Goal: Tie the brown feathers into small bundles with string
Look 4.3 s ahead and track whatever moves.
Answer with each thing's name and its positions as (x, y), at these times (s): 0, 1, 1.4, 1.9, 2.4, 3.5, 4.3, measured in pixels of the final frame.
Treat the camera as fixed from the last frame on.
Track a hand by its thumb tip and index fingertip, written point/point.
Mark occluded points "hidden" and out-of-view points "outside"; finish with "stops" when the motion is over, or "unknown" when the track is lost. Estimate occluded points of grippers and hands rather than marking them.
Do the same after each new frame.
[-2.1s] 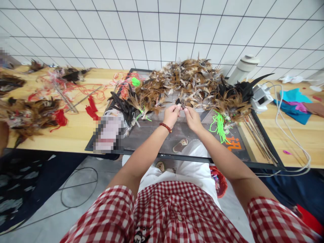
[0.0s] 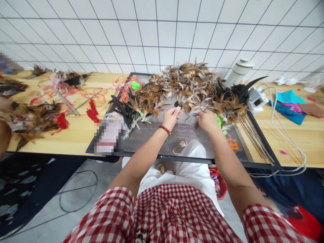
small dark feather bundle: (178, 107) (182, 118) (177, 109) (177, 109) (179, 110) stops
left hand: (180, 109)/(181, 113) (189, 113)/(186, 117) (177, 106)/(177, 109) (176, 106)/(176, 107) (181, 106)/(180, 110) (184, 110)/(184, 115) (185, 111)/(184, 116)
right hand: (198, 117)/(197, 116) (188, 108)/(188, 111) (190, 107)/(190, 107) (182, 112)/(178, 113) (183, 106)/(184, 108) (181, 108)/(182, 111) (181, 109)/(182, 112)

